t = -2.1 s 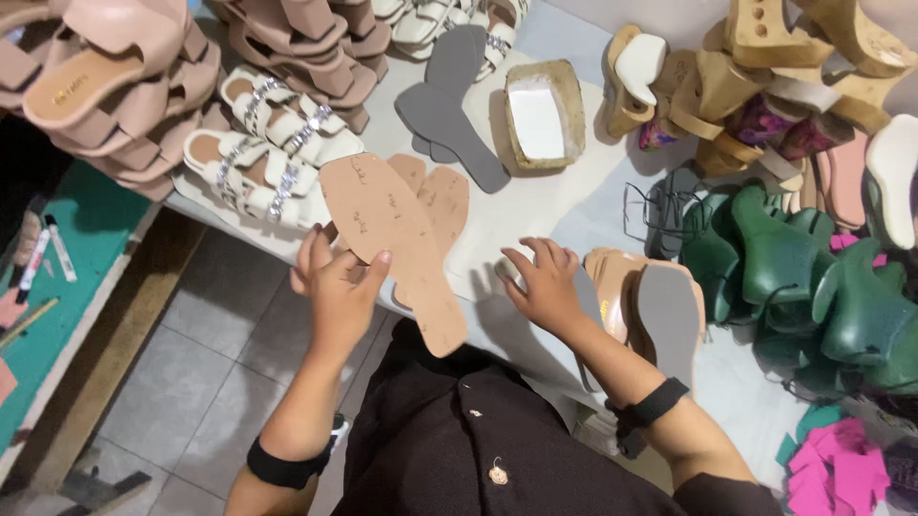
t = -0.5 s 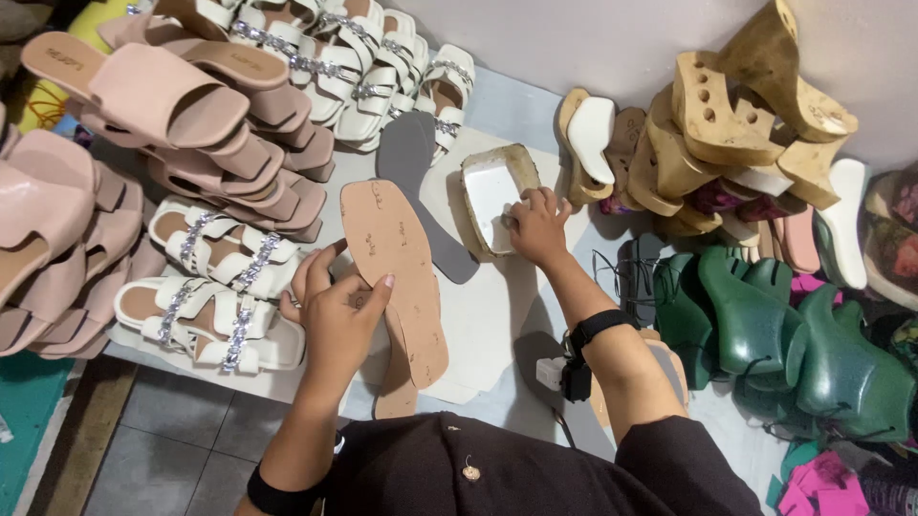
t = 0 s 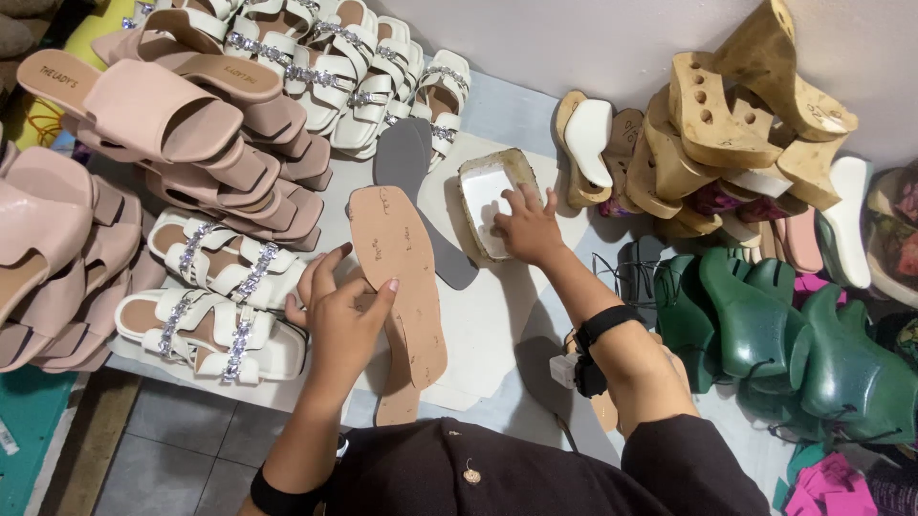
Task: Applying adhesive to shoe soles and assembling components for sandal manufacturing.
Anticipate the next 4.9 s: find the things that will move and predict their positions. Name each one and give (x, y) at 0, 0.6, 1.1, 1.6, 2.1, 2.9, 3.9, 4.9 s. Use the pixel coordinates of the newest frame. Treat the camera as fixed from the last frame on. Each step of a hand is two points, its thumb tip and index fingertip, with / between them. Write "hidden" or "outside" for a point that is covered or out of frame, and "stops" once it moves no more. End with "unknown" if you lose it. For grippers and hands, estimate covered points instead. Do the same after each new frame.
tan insole with grey back: (403, 282) (405, 290) (427, 327) (460, 390) (443, 420) (399, 399) (458, 335) (427, 278)
small round glue sponge: (499, 229) (507, 229) (539, 250) (503, 370) (506, 382) (533, 361) (528, 282) (474, 328)
left hand: (398, 289)/(386, 289) (395, 290)/(385, 291) (404, 323)/(399, 319) (419, 416)/(408, 412) (399, 446)/(397, 452) (368, 427)/(368, 425) (433, 346)/(426, 358) (401, 299)/(405, 306)
right hand: (500, 232)/(501, 225) (509, 228)/(508, 224) (558, 258)/(539, 249) (519, 372)/(489, 382) (524, 382)/(490, 391) (542, 365)/(524, 373) (550, 293)/(536, 287) (489, 328)/(471, 332)

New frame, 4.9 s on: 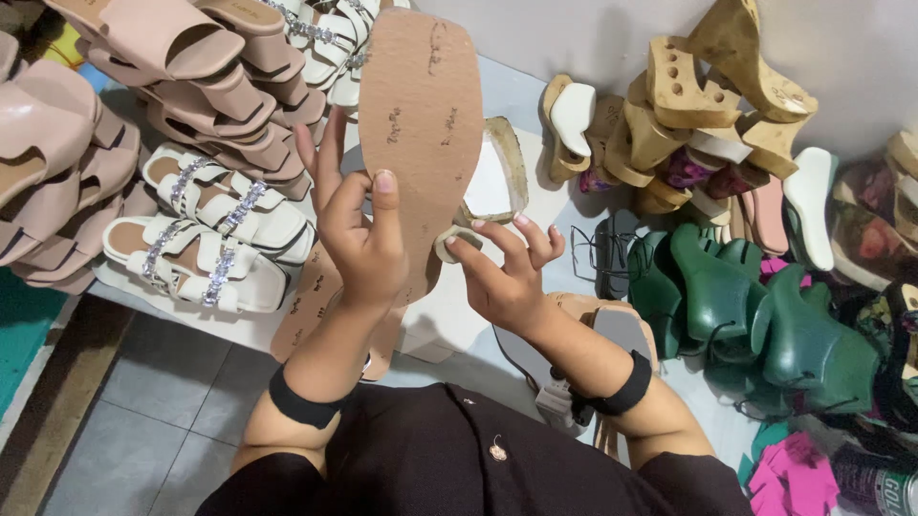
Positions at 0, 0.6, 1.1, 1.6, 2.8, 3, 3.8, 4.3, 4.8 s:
tan insole with grey back: (413, 165) (384, 161) (352, 185) (368, 191) (463, 288) (450, 344) (526, 252) (462, 224) (461, 205)
small round glue sponge: (455, 244) (448, 282) (497, 191) (495, 183) (475, 310) (477, 356) (496, 327) (492, 294) (442, 322)
left hand: (388, 174)/(392, 197) (346, 152)/(353, 163) (340, 191)/(337, 205) (356, 205)/(352, 217) (434, 301)/(409, 239) (445, 351)/(458, 302) (471, 299)/(478, 291) (449, 273)/(449, 258) (451, 227)/(438, 230)
right hand: (469, 247)/(452, 245) (458, 278)/(446, 280) (497, 192)/(494, 183) (499, 192)/(497, 183) (492, 310)/(483, 300) (488, 363)/(469, 360) (504, 336)/(498, 315) (501, 310)/(488, 297) (448, 317)/(432, 324)

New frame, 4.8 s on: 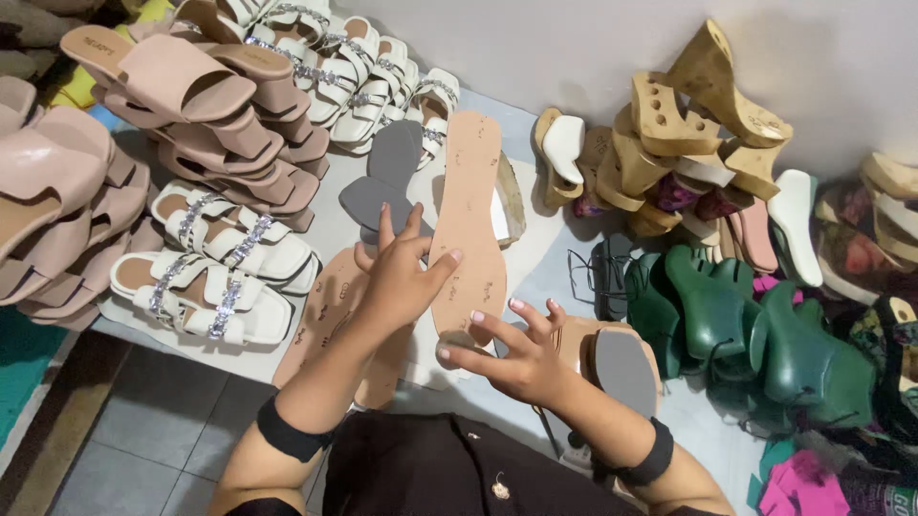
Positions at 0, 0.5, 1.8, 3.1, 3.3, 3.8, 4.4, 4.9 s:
tan insole with grey back: (468, 236) (462, 244) (479, 260) (391, 265) (392, 265) (429, 276) (448, 307) (445, 301)
small round glue sponge: (453, 350) (457, 344) (551, 251) (480, 222) (480, 222) (513, 193) (504, 246) (509, 240)
left hand: (459, 258)/(446, 261) (452, 267)/(444, 262) (449, 296)/(430, 303) (383, 294)/(372, 301) (386, 296)/(375, 298) (410, 307)/(402, 296) (412, 342)/(405, 343) (406, 341)/(403, 337)
right hand: (459, 345)/(444, 352) (469, 344)/(452, 349) (566, 257)/(554, 253) (483, 225)/(483, 217) (484, 228)/(483, 217) (518, 204)/(512, 196) (527, 248)/(498, 252) (523, 241)/(505, 248)

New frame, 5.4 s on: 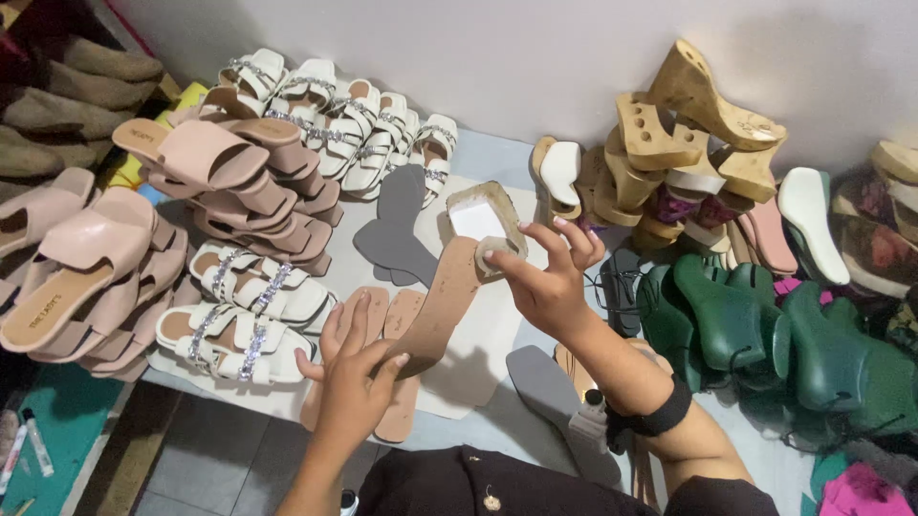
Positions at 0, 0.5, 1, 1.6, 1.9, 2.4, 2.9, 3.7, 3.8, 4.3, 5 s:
tan insole with grey back: (436, 312) (406, 305) (390, 313) (354, 377) (358, 410) (390, 420) (404, 405) (346, 410) (353, 413) (380, 422) (334, 405)
small round glue sponge: (492, 255) (506, 248) (473, 235) (435, 287) (435, 321) (464, 358) (467, 390) (468, 374) (465, 380) (475, 365) (475, 365)
left hand: (405, 358)/(404, 349) (402, 349)/(398, 339) (407, 350)/(398, 331) (401, 367)/(382, 332) (401, 377)/(388, 371) (419, 385)/(413, 379) (416, 384)/(411, 371) (331, 425)/(319, 422) (335, 423)/(324, 421) (386, 407)/(386, 401) (369, 386)/(373, 356)
right hand: (503, 262)/(491, 261) (516, 257)/(514, 246) (483, 246)/(470, 240) (447, 298)/(430, 300) (447, 332)/(428, 341) (483, 364)/(460, 374) (479, 393)/(469, 399) (466, 390)/(466, 377) (465, 390)/(466, 379) (482, 359)/(483, 335) (417, 417)/(426, 382)

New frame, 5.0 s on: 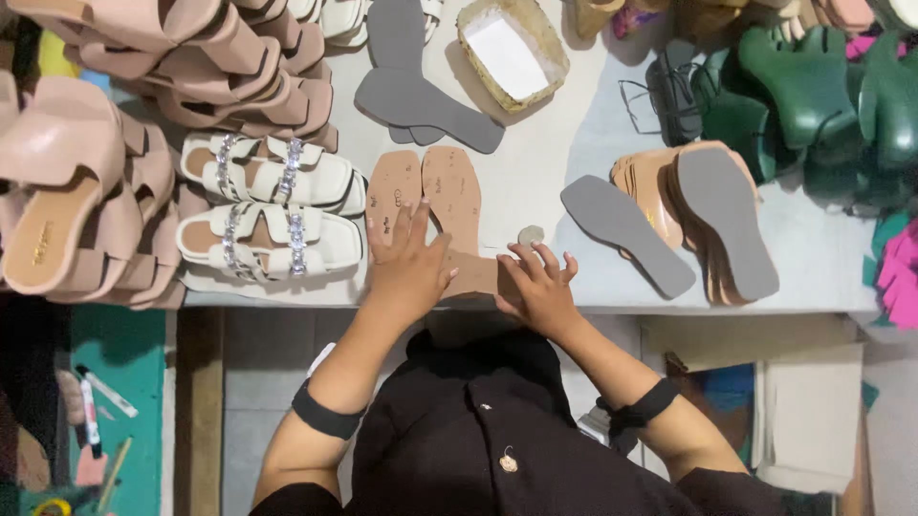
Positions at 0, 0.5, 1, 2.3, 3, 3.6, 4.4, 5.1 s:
tan insole with grey back: (470, 277) (453, 213) (449, 211) (497, 201) stops
small round glue sponge: (531, 236) (531, 236) (531, 236) (531, 236) (531, 236) (547, 242) (561, 142) (529, 98)
tan insole with grey back: (625, 234) (625, 234) (625, 234) (663, 212) (566, 276) (485, 267) (446, 176) (463, 164)
left hand: (451, 274)/(445, 244) (439, 329)/(427, 265) (428, 310)/(417, 252) (586, 270)/(580, 246) (544, 273)/(529, 258) (477, 293)/(444, 272) (429, 200)/(415, 189) (450, 190)/(439, 185)
right hand: (499, 296)/(503, 259) (464, 253)/(494, 245) (443, 259)/(483, 245) (660, 263)/(687, 228) (615, 300)/(588, 285) (568, 257)/(563, 233) (567, 132)/(566, 121) (548, 87)/(538, 80)

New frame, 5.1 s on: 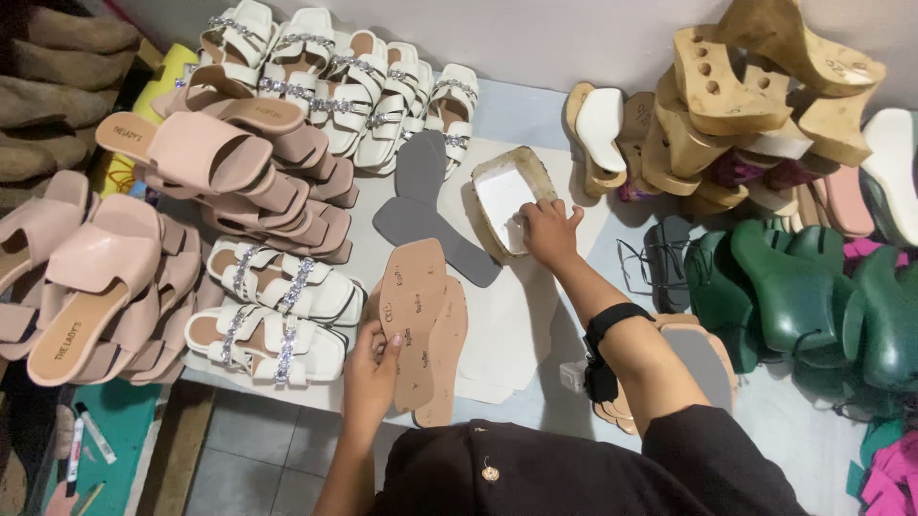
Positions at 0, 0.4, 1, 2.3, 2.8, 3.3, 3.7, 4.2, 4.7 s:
small round glue sponge: (519, 219) (517, 223) (518, 217) (471, 308) (474, 308) (498, 299) (512, 293) (510, 227) (515, 235)
tan insole with grey back: (413, 318) (428, 308) (426, 308) (424, 363) (437, 358) (430, 354) (390, 334) (404, 327) (408, 326)
left hand: (399, 336)/(393, 324) (414, 324)/(407, 313) (412, 326)/(407, 313) (392, 377)/(390, 360) (400, 374)/(396, 355) (395, 372)/(395, 358) (357, 360)/(361, 346) (371, 352)/(373, 345) (377, 323)/(387, 324)
right hand: (530, 224)/(523, 215) (521, 227)/(519, 222) (523, 220)/(519, 213) (495, 310)/(470, 320) (503, 307)/(466, 315) (525, 296)/(493, 306) (525, 290)/(507, 300) (526, 230)/(512, 225) (519, 235)/(520, 233)

